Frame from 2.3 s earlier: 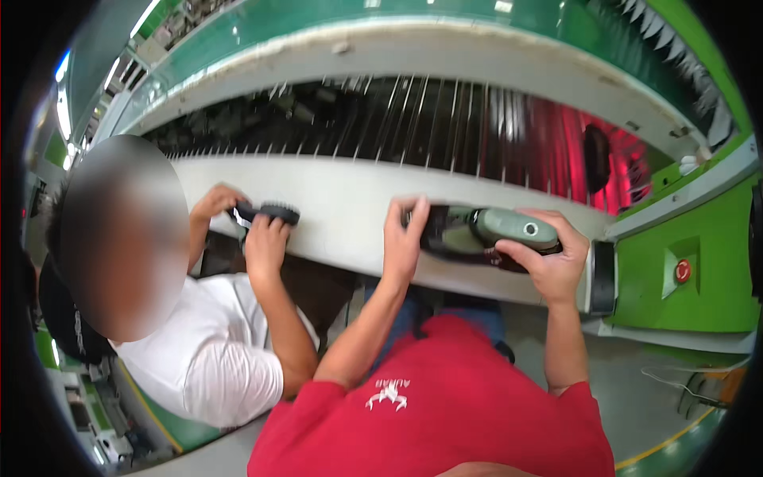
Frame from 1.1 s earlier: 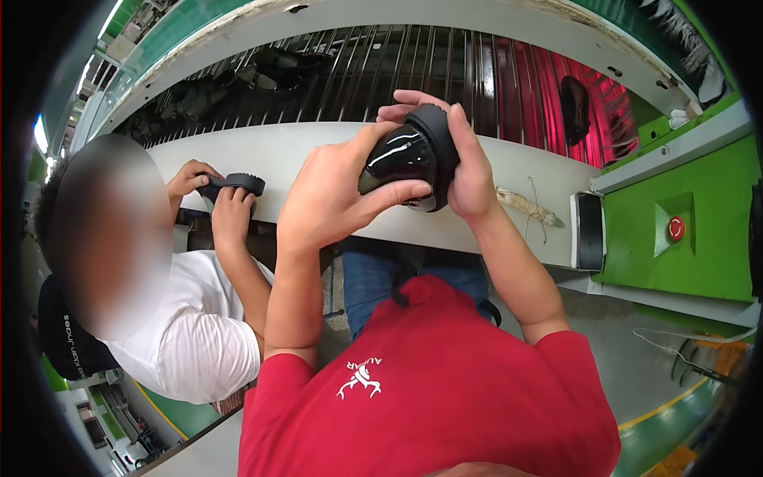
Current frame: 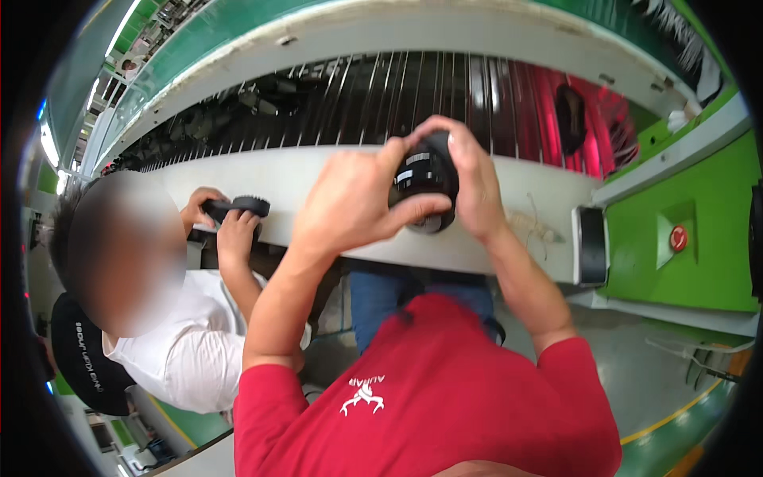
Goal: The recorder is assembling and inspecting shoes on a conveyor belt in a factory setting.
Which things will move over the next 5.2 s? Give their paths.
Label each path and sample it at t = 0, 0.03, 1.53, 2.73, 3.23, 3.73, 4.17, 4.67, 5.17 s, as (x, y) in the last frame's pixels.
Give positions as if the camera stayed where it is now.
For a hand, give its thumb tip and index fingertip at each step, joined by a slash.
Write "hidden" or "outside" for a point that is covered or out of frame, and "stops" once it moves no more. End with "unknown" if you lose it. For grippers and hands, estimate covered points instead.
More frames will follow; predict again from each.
black patent shoe on green last: (426, 181) (425, 188) (356, 259) (363, 237) (368, 234) (397, 210) (400, 214) (403, 211) (409, 208)
left hand: (437, 208)/(408, 150) (439, 212)/(409, 153) (394, 286)/(350, 226) (388, 280)/(345, 212) (376, 265)/(351, 219) (403, 249)/(352, 185) (356, 248)/(349, 216) (383, 240)/(354, 210) (396, 233)/(368, 204)
right hand: (454, 140)/(420, 138) (454, 145)/(421, 142) (398, 279)/(384, 256) (405, 242)/(396, 230) (399, 249)/(386, 179) (404, 227)/(373, 166) (433, 249)/(425, 170) (417, 241)/(432, 168) (415, 240)/(433, 169)

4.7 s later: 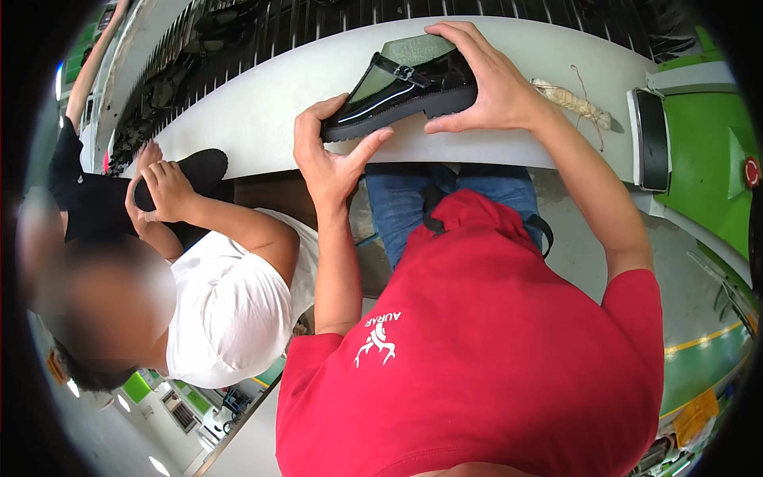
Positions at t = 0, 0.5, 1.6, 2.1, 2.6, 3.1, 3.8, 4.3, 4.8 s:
black patent shoe on green last: (403, 89) (410, 84) (338, 44) hidden hidden hidden hidden hidden hidden
black patent shoe on green last: outside outside outside outside (278, 1) (377, 69) hidden hidden hidden
left hand: (387, 130)/(342, 102) (401, 118)/(355, 91) (255, 110)/(257, 81) outside outside (374, 197)/(328, 46) (433, 85)/(424, 67) (427, 96)/(417, 78) (434, 91)/(425, 72)
right hand: (430, 124)/(432, 28) (428, 123)/(433, 30) (380, 99)/outside unknown

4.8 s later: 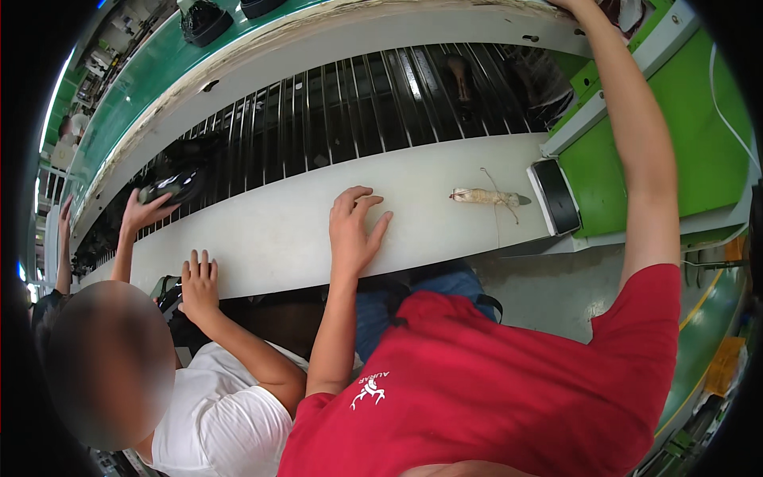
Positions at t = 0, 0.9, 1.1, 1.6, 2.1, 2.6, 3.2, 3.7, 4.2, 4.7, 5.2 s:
black rubber sole: hidden outside outside (378, 120) (389, 217) (376, 182) (398, 189) (397, 195) (397, 191) stops
black patent shoe upper on green last: (460, 83) (460, 83) (460, 83) (460, 83) (460, 83) (460, 83) (460, 83) (460, 83) (460, 83) (460, 83) (442, 96)
left hand: (387, 215)/(379, 201) (388, 215)/(381, 200) (393, 213)/(385, 199) (346, 144)/(312, 103) (386, 231)/(377, 228) (342, 141)/(350, 148) (380, 140)/(376, 149) (383, 143)/(377, 151) (380, 139)/(374, 149) stops
right hand: outside outside outside (358, 77)/(356, 43) (402, 219)/(391, 192) (400, 146)/(389, 119) outside (604, 2)/(615, 2) outside (455, 92)/(486, 71) (449, 84)/(451, 82)

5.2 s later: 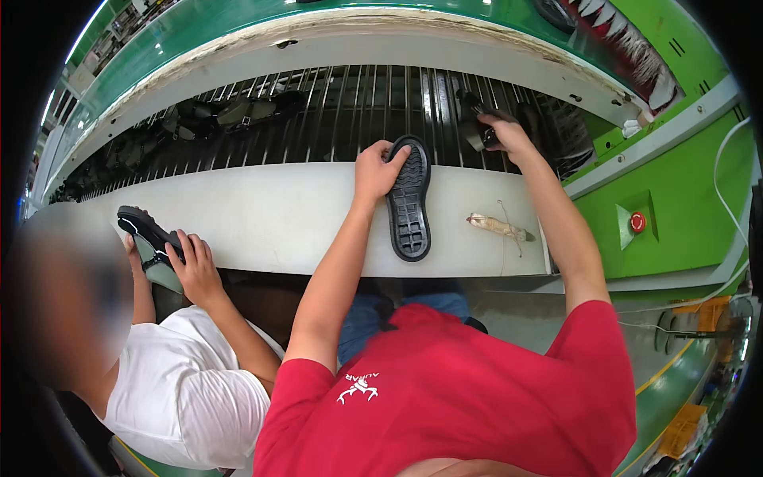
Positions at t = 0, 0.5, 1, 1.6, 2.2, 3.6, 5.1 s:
black rubber sole: (409, 198) (365, 166) (370, 232) (439, 245) (435, 253) (383, 209) (394, 188)
black patent shoe upper on green last: (479, 122) (461, 155) (424, 200) (469, 165) hidden (453, 201) (415, 258)
left hand: (405, 147)/(394, 153) (348, 130)/(337, 132) (360, 210)/(359, 221) (444, 218)/(422, 182) (416, 193)/(412, 175) (336, 149)/(351, 143) (427, 221)/(394, 168)
right hand: (479, 113)/(479, 113) (496, 159)/(457, 159) (449, 221)/(458, 203) (446, 225)/(471, 181) (462, 192)/(449, 183) (448, 243)/(481, 191) (427, 321)/(448, 246)

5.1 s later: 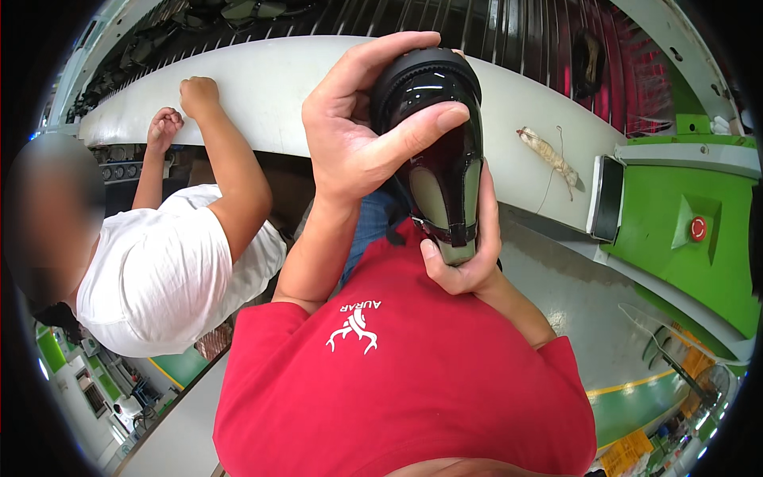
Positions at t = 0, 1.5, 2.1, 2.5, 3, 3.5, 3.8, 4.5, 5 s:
black rubber sole: (423, 60) (426, 46) (405, 51) (406, 50) (407, 51) (409, 54) (410, 57) (476, 76) (501, 105)
black patent shoe upper on green last: (439, 161) (433, 150) (432, 155) (435, 152) (433, 153) (434, 154) (436, 157) (508, 134) (536, 144)
left hand: (462, 114)/(428, 35) (405, 54)/(411, 30) (458, 101)/(410, 20) (457, 96)/(412, 26) (457, 93)/(411, 26) (456, 97)/(420, 37) (455, 114)/(424, 41) (486, 137)/(470, 66) (488, 140)/(486, 96)
right hand: (435, 243)/(484, 159) (432, 240)/(481, 157) (432, 239)/(480, 151) (430, 236)/(478, 149) (432, 237)/(481, 148) (433, 238)/(483, 152) (437, 240)/(486, 152) (487, 217)/(535, 137) (530, 210)/(535, 160)

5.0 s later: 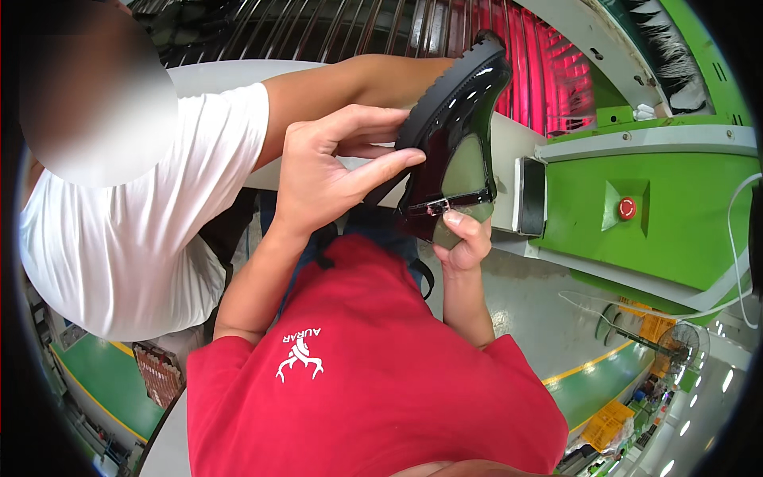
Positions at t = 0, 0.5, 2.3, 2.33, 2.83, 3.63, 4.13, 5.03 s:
black rubber sole: (420, 119) (407, 126) (369, 193) (369, 193) (379, 187) (390, 92) (353, 99) (429, 185)
black patent shoe upper on green last: (455, 153) (448, 150) (336, 234) (337, 234) (340, 221) (426, 186) (413, 182) (438, 144)
left hand: (408, 153)/(405, 112) (398, 147)/(398, 123) (271, 140)/(316, 136) (277, 139)/(319, 136) (282, 125)/(324, 131) (446, 130)/(408, 61) (400, 109)/(394, 84) (405, 167)/(383, 77)
right hand: (454, 215)/(455, 168) (455, 210)/(451, 169) (367, 162)/(360, 158) (370, 162)/(363, 162) (378, 169)/(370, 155) (413, 261)/(478, 219) (421, 251)/(470, 196) (443, 155)/(446, 92)

